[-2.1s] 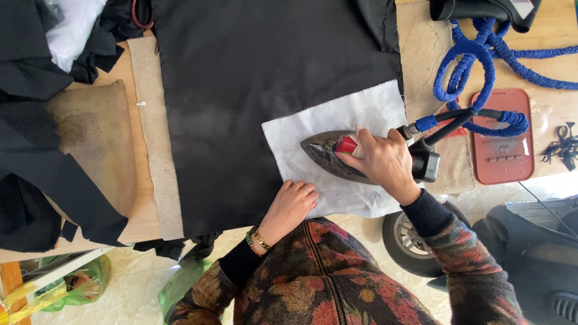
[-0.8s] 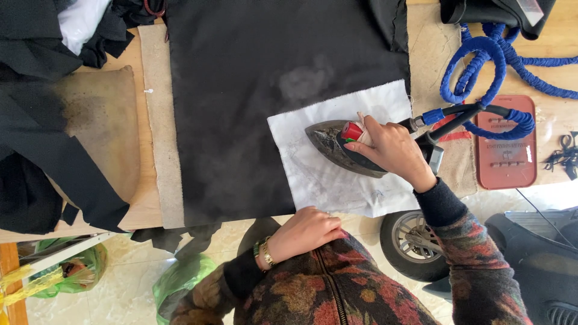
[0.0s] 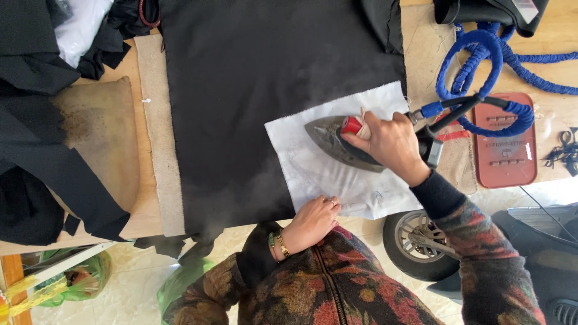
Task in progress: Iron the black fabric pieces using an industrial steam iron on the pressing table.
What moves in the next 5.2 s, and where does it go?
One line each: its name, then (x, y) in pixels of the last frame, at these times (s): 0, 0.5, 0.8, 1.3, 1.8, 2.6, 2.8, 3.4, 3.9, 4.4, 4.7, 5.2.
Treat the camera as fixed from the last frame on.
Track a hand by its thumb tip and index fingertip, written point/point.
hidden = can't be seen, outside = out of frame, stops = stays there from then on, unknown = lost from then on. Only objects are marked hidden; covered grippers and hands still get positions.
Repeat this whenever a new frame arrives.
steam iron with red button and blue hose: (360, 142) (365, 126) (365, 126) (366, 126) (365, 126) (374, 112) (372, 110) (379, 118) (350, 145) (332, 147) (329, 146) (325, 143)
right hand: (343, 140)/(370, 126) (350, 124)/(378, 111) (350, 125)/(378, 112) (349, 125)/(377, 112) (349, 126)/(377, 111) (361, 115)/(380, 88) (358, 106)/(383, 86) (366, 131)/(386, 106) (337, 162)/(347, 133) (309, 152)/(332, 131) (306, 146)/(330, 127) (301, 141)/(327, 126)

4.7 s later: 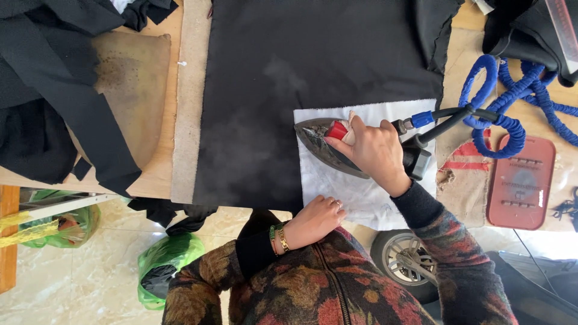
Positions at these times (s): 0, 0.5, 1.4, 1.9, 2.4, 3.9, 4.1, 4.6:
steam iron with red button and blue hose: (350, 147) (347, 144) (346, 135) (346, 136) (344, 138) (362, 164) (363, 160) (363, 136)
left hand: (341, 221)/(335, 218) (340, 222)/(336, 218) (334, 223)/(336, 212) (334, 223)/(337, 212) (334, 219)/(332, 213) (333, 222)/(331, 216) (333, 224)/(332, 218) (367, 275)/(350, 259)
right hand: (328, 142)/(355, 129) (324, 136)/(352, 127) (317, 126)/(347, 112) (317, 126)/(347, 111) (318, 128)/(347, 115) (341, 164)/(373, 156) (344, 156)/(373, 152) (345, 126)/(374, 105)

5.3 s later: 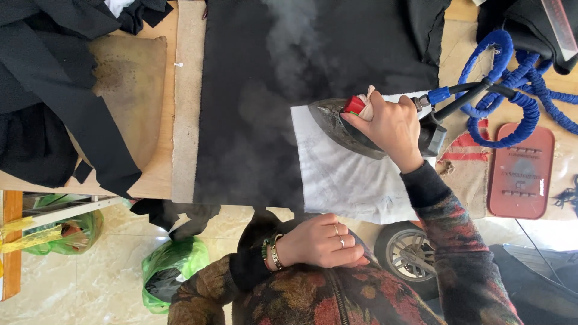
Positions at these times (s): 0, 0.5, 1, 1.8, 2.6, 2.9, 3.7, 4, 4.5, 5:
steam iron with red button and blue hose: (364, 127) (363, 129) (366, 128) (395, 151) (405, 117) (405, 117) (405, 114) (399, 119) (353, 149) (358, 149)
left hand: (369, 259)/(350, 248) (367, 254)/(347, 246) (366, 251)/(349, 245) (336, 225)/(337, 208) (335, 224)/(336, 206) (336, 223)/(336, 205) (335, 223)/(335, 205) (334, 224)/(335, 207) (339, 221)/(335, 215) (280, 144)/(277, 140)
right hand: (344, 116)/(373, 94) (344, 120)/(373, 109) (349, 132)/(372, 111) (380, 151)/(404, 132) (393, 115)/(424, 105) (394, 112)/(425, 104) (393, 110)/(424, 101) (386, 128)/(410, 110) (335, 157)/(357, 137) (343, 159)/(365, 140)

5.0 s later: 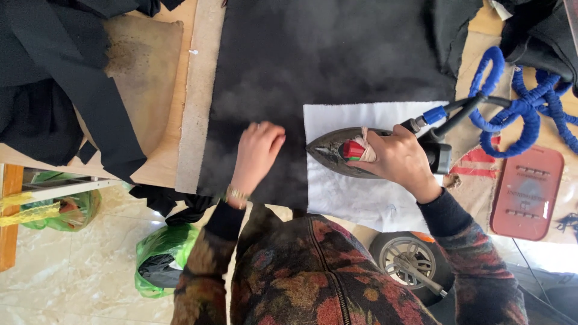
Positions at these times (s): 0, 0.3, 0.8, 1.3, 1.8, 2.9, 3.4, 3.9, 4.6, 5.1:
steam iron with red button and blue hose: (365, 153) (371, 168) (397, 191) (385, 186) (318, 144) (279, 110) (293, 145) (296, 143) stops
white pressing cloth: (374, 166) (373, 166) (390, 163) (345, 157) (272, 133) (280, 137) (290, 142) (290, 142) (309, 131) (309, 131)
left hand: (286, 140)/(283, 137) (309, 114)/(299, 105) (365, 181)/(361, 184) (283, 103)/(283, 100) (201, 73)/(193, 60) (239, 131)/(237, 126) (289, 105)/(298, 91) (306, 114)/(306, 107) (299, 55)/(299, 48) (259, 142)/(256, 135)
right hand: (349, 162)/(373, 145) (363, 173)/(383, 165) (383, 198)/(395, 183) (379, 191)/(395, 175) (301, 150)/(317, 115) (256, 97)/(278, 82) (270, 147)/(295, 131) (270, 147)/(298, 138) (272, 143)/(298, 131) (276, 133)/(302, 123)

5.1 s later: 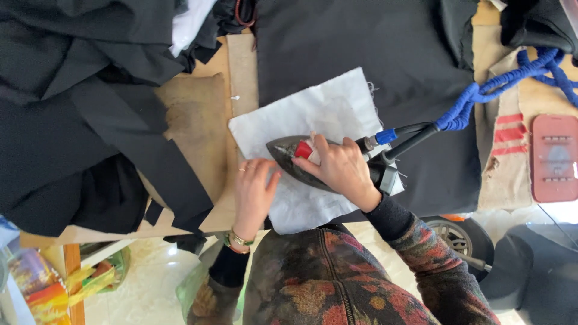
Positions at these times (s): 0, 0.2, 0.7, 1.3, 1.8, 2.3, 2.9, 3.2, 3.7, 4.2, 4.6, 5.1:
steam iron with red button and blue hose: (320, 163) (316, 155) (313, 142) (319, 137) (320, 133) (317, 132) (318, 132) (320, 131) (315, 120) stops
left hand: (278, 171)/(274, 166) (284, 186)/(278, 178) (292, 191)/(285, 177) (301, 195)/(287, 168) (304, 195)/(287, 168) (304, 196)/(287, 167) (305, 196)/(288, 169) (306, 196)/(289, 168) (306, 195)/(290, 169) (306, 184)/(296, 168) stops
right hand: (296, 161)/(319, 146) (291, 150)/(314, 134) (289, 132)/(311, 113) (296, 127)/(319, 110) (294, 125)/(317, 102) (291, 124)/(315, 104) (291, 124)/(316, 105) (294, 124)/(318, 106) (291, 110)/(310, 94) (288, 110)/(308, 92) (285, 111)/(304, 92) (284, 113)/(301, 91)

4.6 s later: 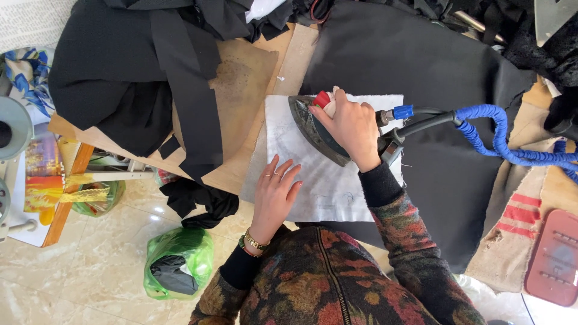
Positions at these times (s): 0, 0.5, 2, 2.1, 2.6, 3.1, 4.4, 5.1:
steam iron with red button and blue hose: (331, 129) (332, 129) (349, 127) (348, 127) (351, 126) (352, 125) stops
left hand: (303, 181)/(300, 168) (303, 182)/(300, 167) (307, 185)/(304, 167) (307, 186)/(304, 168) (303, 183)/(296, 156) (302, 185)/(292, 154) (301, 191)/(293, 159) (301, 192)/(293, 162)
right hand: (313, 110)/(336, 100) (311, 111)/(334, 98) (330, 116)/(354, 108) (329, 117)/(354, 107) (333, 118)/(357, 104) (336, 114)/(358, 102) (335, 112)/(357, 100) (336, 109)/(359, 98)

